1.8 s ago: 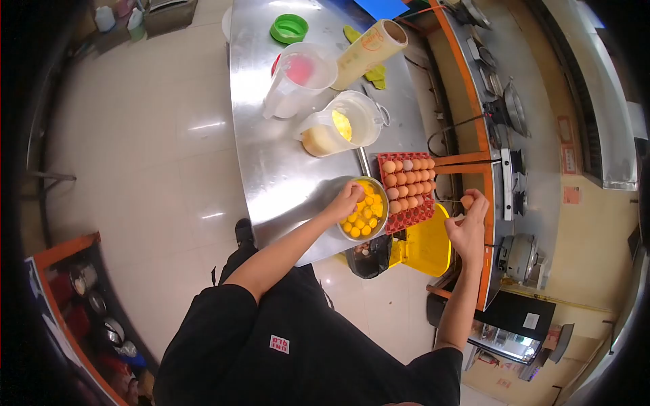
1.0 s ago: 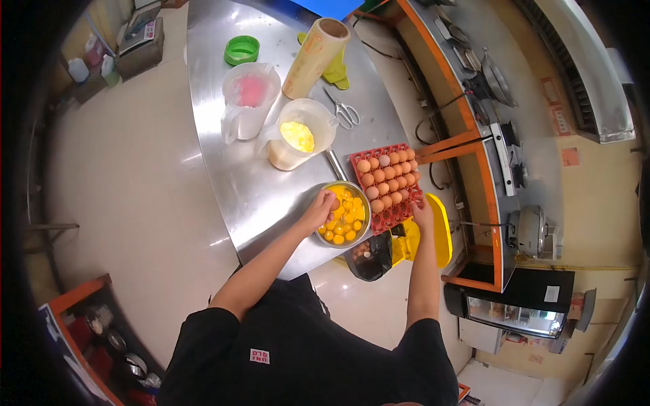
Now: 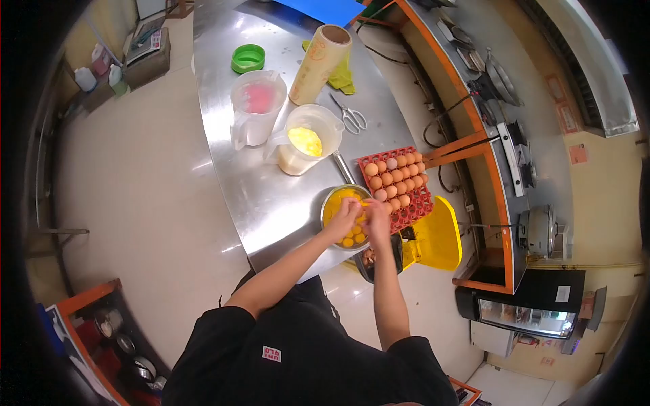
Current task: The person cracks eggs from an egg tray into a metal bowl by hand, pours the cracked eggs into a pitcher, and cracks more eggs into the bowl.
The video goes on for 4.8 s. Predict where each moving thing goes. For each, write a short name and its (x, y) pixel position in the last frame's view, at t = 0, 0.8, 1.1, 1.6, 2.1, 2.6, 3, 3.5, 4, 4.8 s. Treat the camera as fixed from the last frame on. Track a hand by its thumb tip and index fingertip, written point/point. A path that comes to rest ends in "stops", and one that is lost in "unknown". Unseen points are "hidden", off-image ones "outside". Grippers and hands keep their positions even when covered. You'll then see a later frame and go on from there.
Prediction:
metal bowl: (346, 215) (346, 215) (346, 215) (346, 215) (346, 215) (346, 215) (346, 215) (348, 217) (351, 213) (373, 169)
brown egg: (356, 209) (345, 205) (342, 205) (341, 203) (342, 204) (332, 203) (272, 207) (266, 207) (265, 206) (259, 206)
brown egg: (368, 205) (367, 214) (354, 216) (350, 216) (442, 194) (400, 232) hidden hidden hidden hidden
left hand: (358, 204)/(358, 203) (344, 198)/(345, 196) (340, 196)/(342, 197) (339, 197)/(342, 198) (340, 196)/(343, 197) (327, 193)/(335, 197) (266, 197)/(275, 201) (260, 197)/(270, 201) (260, 195)/(269, 200) (254, 196)/(264, 201)
right hand: (374, 205)/(369, 202) (365, 213)/(368, 208) (354, 219)/(360, 212) (353, 224)/(361, 214) (443, 213)/(459, 177) (397, 237)/(400, 225) (381, 245)/(380, 245) (357, 241)/(357, 235) (364, 241)/(364, 234) (399, 200)/(396, 199)

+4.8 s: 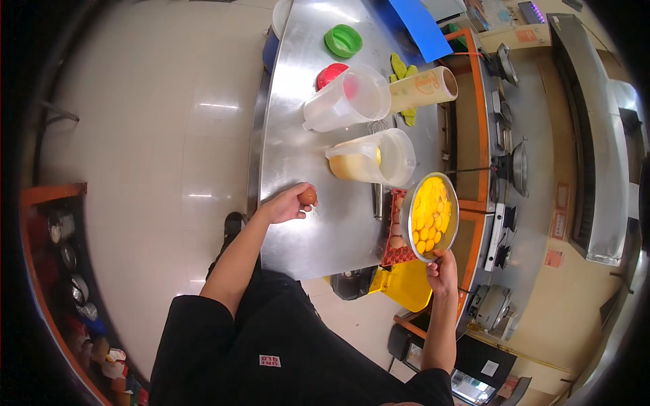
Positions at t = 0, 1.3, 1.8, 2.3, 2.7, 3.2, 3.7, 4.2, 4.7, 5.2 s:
metal bowl: (432, 216) (431, 222) (436, 222) (439, 218) (442, 215) (448, 207) (449, 204) (452, 201) (455, 198) (456, 195)
brown egg: (308, 196) (288, 213) (289, 215) (290, 213) (290, 213) (291, 211) stops
left hand: (308, 184)/(314, 193) (289, 201)/(295, 211) stops
right hand: (438, 249)/(435, 246) (444, 259)/(444, 258) (450, 258)/(449, 258) (454, 253)/(454, 254) (456, 251)/(456, 252) (461, 245)/(461, 242) (462, 241)/(463, 242) (466, 237)/(465, 238) (468, 235)/(467, 235) (468, 233)/(467, 233)

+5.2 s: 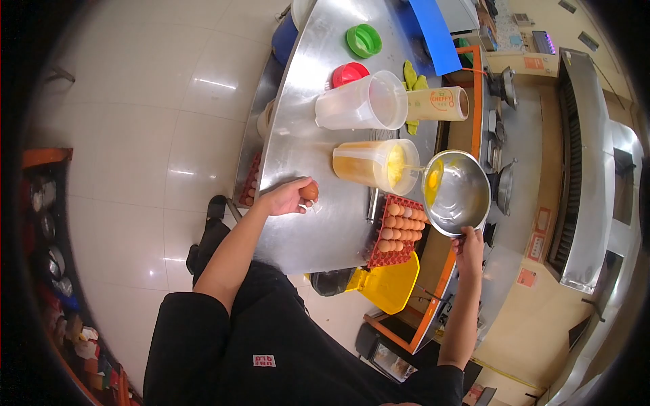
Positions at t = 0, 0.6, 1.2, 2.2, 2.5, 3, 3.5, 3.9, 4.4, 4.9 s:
metal bowl: (456, 194) (459, 193) (466, 177) (468, 174) (442, 175) (433, 213) (350, 228) (367, 225) stops
brown egg: (309, 190) (309, 191) (309, 191) (310, 190) (310, 191) (311, 189) (306, 199) (313, 214) (346, 222) (349, 224)
brown egg: (399, 246) (399, 246) (399, 246) (399, 246) (399, 246) (399, 246) (399, 246) (399, 246) (403, 247) (375, 237)
left hand: (311, 179)/(316, 189) (312, 178)/(316, 189) (312, 178)/(316, 189) (312, 178)/(316, 189) (312, 178)/(316, 188) (312, 175)/(318, 189) (306, 186)/(312, 193) (310, 203)/(318, 205) (348, 216)/(348, 213) (352, 216)/(351, 212)
right hand: (465, 227)/(464, 228) (466, 226)/(467, 221) (476, 214)/(482, 202) (466, 212)/(469, 208) (434, 205)/(432, 205) (420, 243)/(416, 246) (345, 254)/(341, 251) (399, 264)/(405, 261) (408, 250)/(408, 245) (382, 238)/(378, 233)

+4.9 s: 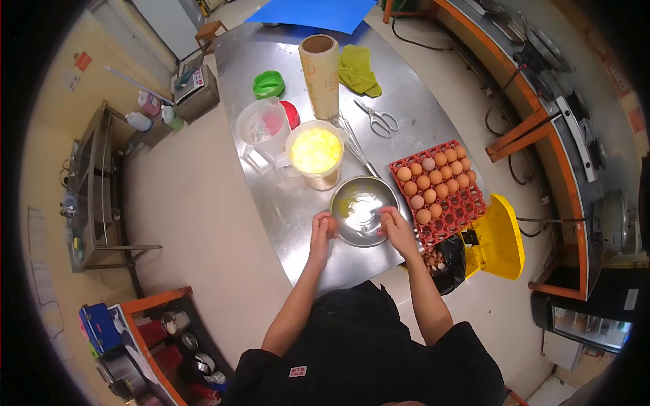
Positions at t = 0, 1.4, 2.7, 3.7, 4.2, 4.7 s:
brown egg: (331, 225) (348, 212) (336, 215) (324, 217) stops
brown egg: (387, 217) (379, 208) (382, 199) (384, 181) (385, 188) (375, 201)
left hand: (323, 218)/(329, 214) (344, 207)/(346, 203) (333, 213)/(335, 210) (321, 216)/(322, 211) stops
right hand: (386, 215)/(382, 213) (372, 214)/(378, 203) (386, 218)/(378, 193) (392, 200)/(387, 183) (387, 204)/(386, 183) (374, 209)/(371, 195)

